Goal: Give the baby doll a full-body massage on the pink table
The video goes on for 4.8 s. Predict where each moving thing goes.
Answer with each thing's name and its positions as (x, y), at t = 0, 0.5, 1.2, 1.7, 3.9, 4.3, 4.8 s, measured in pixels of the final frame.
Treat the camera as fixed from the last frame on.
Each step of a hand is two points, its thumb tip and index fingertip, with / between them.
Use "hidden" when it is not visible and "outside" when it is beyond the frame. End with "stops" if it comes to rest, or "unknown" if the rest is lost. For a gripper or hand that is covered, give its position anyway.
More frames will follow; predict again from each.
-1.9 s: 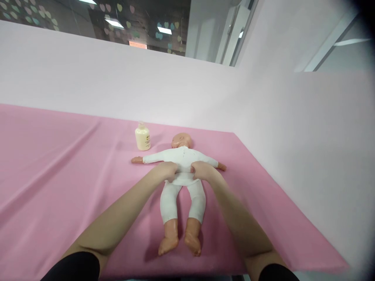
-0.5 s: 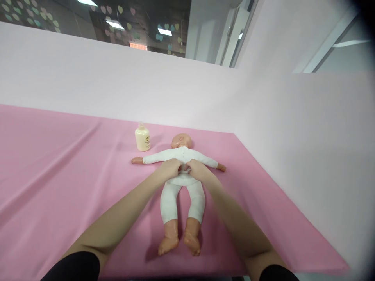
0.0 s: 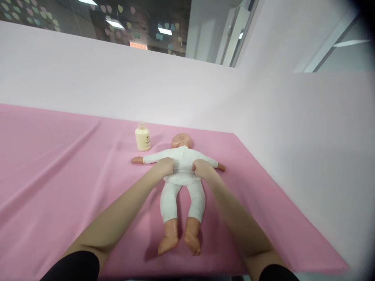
left hand: (171, 173)/(171, 172) (181, 168)/(182, 169) (172, 172)/(172, 172) (178, 167)/(179, 168) stops
right hand: (196, 173)/(192, 172) (190, 168)/(188, 168) (193, 171)/(192, 170) (188, 165)/(186, 166) (189, 165)/(188, 164) (188, 165)/(187, 166) (186, 166)/(184, 164)

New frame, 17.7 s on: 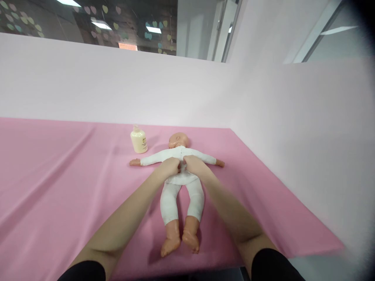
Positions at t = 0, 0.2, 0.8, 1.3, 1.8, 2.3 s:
left hand: (180, 170)/(179, 171) (179, 169)/(179, 170) (178, 163)/(179, 163) (179, 161)/(178, 160) (179, 159)/(179, 158) (178, 159)/(179, 154)
right hand: (184, 166)/(182, 163) (184, 165)/(181, 163) (187, 161)/(182, 159) (187, 159)/(183, 159) (185, 157)/(182, 158) (185, 157)/(183, 152)

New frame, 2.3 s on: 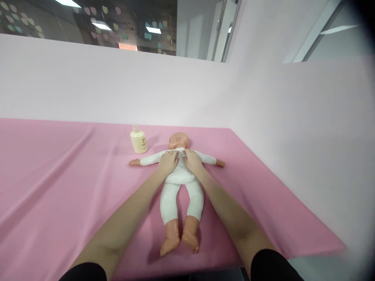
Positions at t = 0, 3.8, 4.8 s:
left hand: (178, 159)/(179, 154) (173, 162)/(174, 164) (173, 158)/(175, 156)

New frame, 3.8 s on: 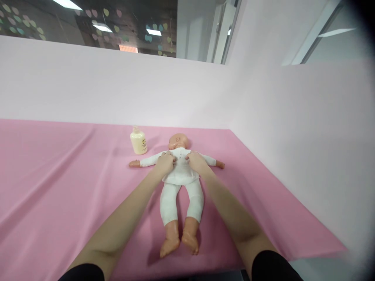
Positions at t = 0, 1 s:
left hand: (173, 163)/(174, 165) (173, 159)/(175, 157)

